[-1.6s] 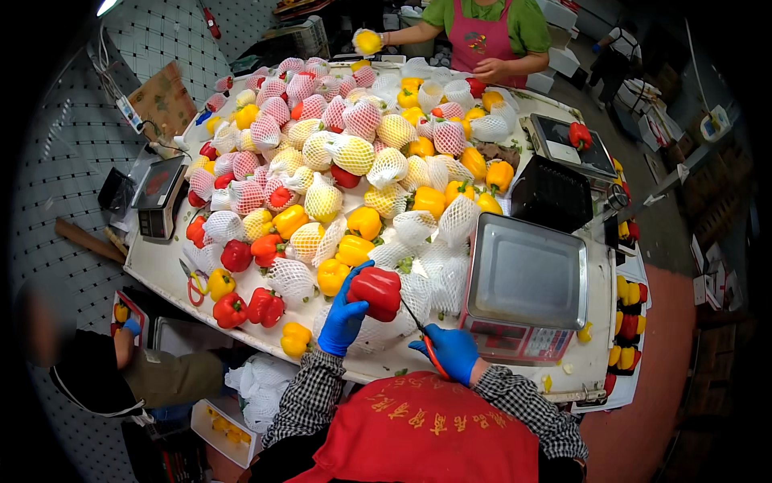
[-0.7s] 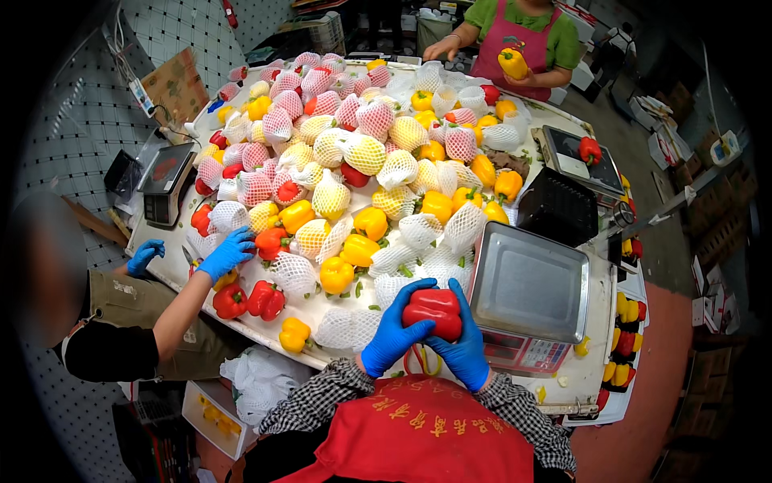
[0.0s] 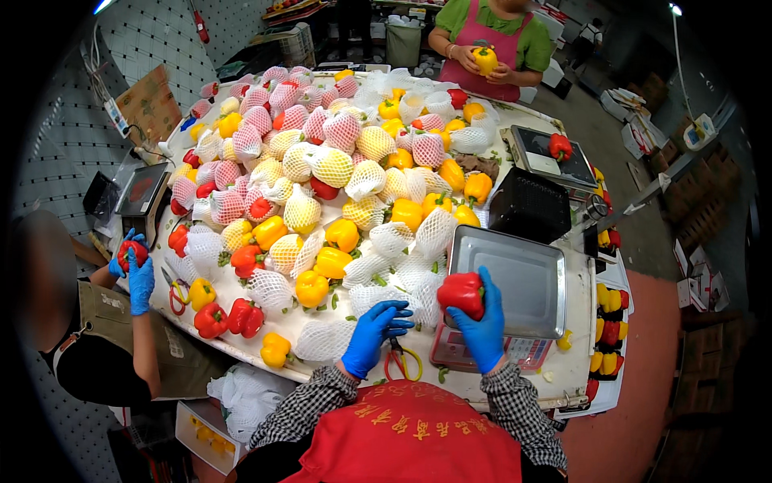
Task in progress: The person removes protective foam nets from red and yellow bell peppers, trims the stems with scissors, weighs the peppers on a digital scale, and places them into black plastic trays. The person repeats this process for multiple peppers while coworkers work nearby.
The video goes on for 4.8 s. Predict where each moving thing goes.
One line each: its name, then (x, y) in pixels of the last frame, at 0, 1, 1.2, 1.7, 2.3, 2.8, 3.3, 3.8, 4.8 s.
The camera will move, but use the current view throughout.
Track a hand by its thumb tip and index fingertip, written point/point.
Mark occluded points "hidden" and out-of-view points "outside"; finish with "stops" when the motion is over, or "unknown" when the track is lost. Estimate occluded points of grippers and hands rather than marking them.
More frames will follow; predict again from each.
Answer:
red bell pepper: (461, 295) (502, 274) stops
yellow bell pepper: (332, 263) (332, 263) (332, 263) (332, 263) (332, 263) (336, 258) (350, 263) (347, 276) (347, 276)
left hand: (394, 309)/(408, 305) (345, 319)/(356, 314) (314, 322)/(312, 313) (254, 318)/(233, 311) (308, 309)/(296, 291) (346, 271)/(351, 252) (354, 273)/(353, 250) (291, 233)/(290, 222) (276, 224)/(260, 217)
right hand: (449, 309)/(483, 271) (401, 370)/(401, 354) (401, 370)/(404, 360) (407, 366)/(416, 364) (405, 356)/(407, 353) (405, 363)/(399, 352) (405, 355)/(395, 348) (406, 348)/(394, 353) (401, 357)/(394, 348)

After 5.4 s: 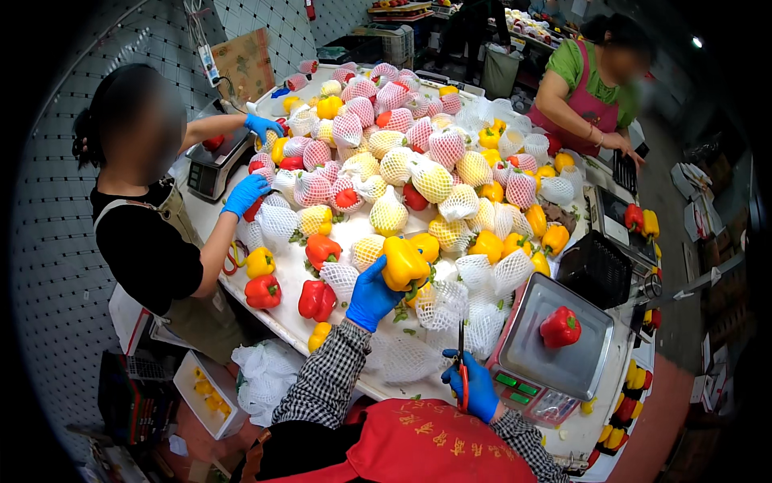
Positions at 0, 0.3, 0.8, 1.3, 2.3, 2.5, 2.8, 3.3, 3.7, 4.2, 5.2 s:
scissors with red and yellow handles: (462, 366) (455, 370) (448, 377) (448, 374) (438, 381) stops
yellow bell pepper: (404, 263) (419, 283) (427, 305) (424, 291) (483, 343) (474, 348) (472, 361) (509, 376) (543, 400) (586, 420) (578, 412)
left hand: (381, 258)/(400, 245) (400, 271)/(416, 263) (424, 294)/(430, 282) (414, 276)/(423, 272) (488, 368)/(478, 301) (481, 347)/(473, 304) (464, 320)/(476, 311) (511, 359)/(523, 336) (546, 366)/(548, 366) (582, 390)/(582, 387) (579, 410)/(579, 393)
right hand: (450, 373)/(446, 353) (444, 379)/(438, 366) (439, 383)/(435, 377) (440, 380)/(447, 369) (465, 363)/(515, 321) (460, 371)/(507, 328) (460, 384)/(503, 343) (495, 388)/(543, 365) (529, 414)/(583, 393) (574, 431)/(622, 407) (611, 412)/(617, 392)

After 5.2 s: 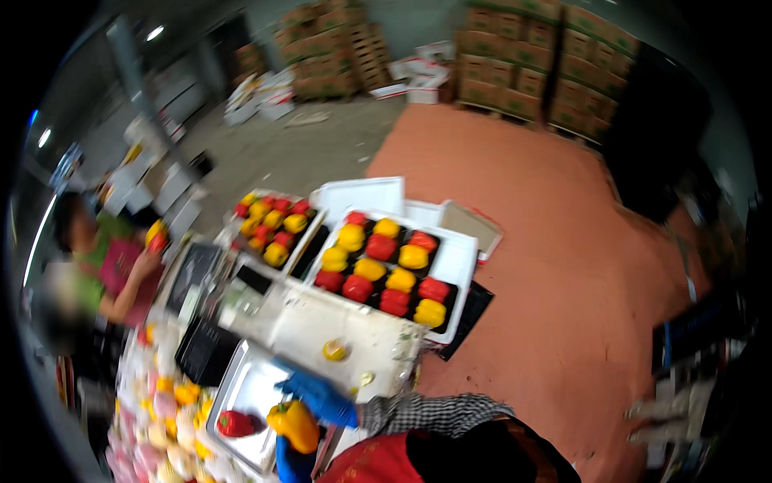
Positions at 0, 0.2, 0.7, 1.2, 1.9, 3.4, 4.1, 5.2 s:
yellow bell pepper: (294, 425) (290, 408) (290, 402) (258, 392) stops
red pepper in white foam net: (150, 448) (150, 448) (150, 448) (150, 448) (150, 448) (150, 448) (150, 448) (152, 424)
left hand: (286, 430)/(291, 405) (299, 422)/(296, 397) (312, 417)/(292, 396) (288, 458)/(292, 448) outside (312, 480)/(293, 476) outside/(288, 482) outside
right hand: (297, 385)/(283, 369) (317, 376)/(307, 355) (299, 414)/(293, 375) (272, 399)/(250, 366) (290, 382)/(277, 363) (242, 448)/(224, 444) (183, 467)/(168, 456) (143, 416)/(144, 412)

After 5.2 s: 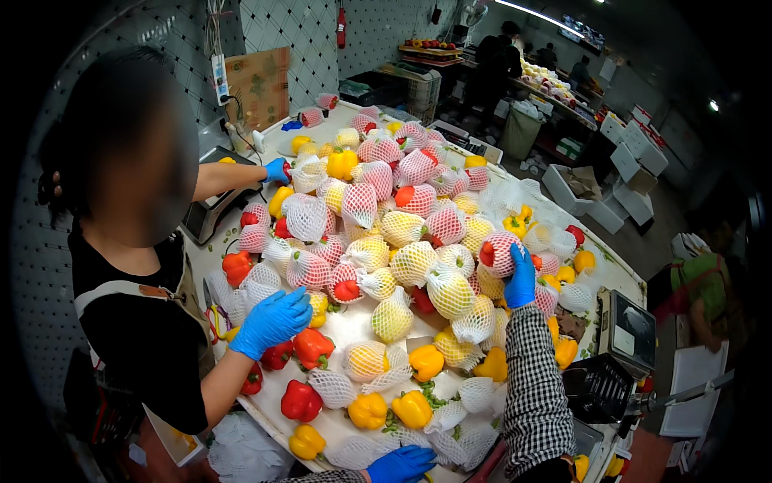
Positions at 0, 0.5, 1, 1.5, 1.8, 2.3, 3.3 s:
red pepper in white foam net: (501, 254) (525, 275) stops
yellow pepper in white foam net: (414, 262) (414, 262) (410, 262) (412, 274) (415, 291) (444, 421) (468, 473)
left hand: (421, 480)/(434, 467) (418, 481)/(437, 463) (422, 481)/(433, 466) (420, 479)/(436, 462) (422, 475)/(438, 460) (411, 431)/(431, 420) (449, 455)/(459, 448)
right hand: (516, 246)/(512, 238) (523, 269)/(533, 255) (400, 270)/(416, 233) (405, 282)/(410, 256) (416, 310)/(426, 284) (440, 443)/(457, 416) outside/(497, 448)

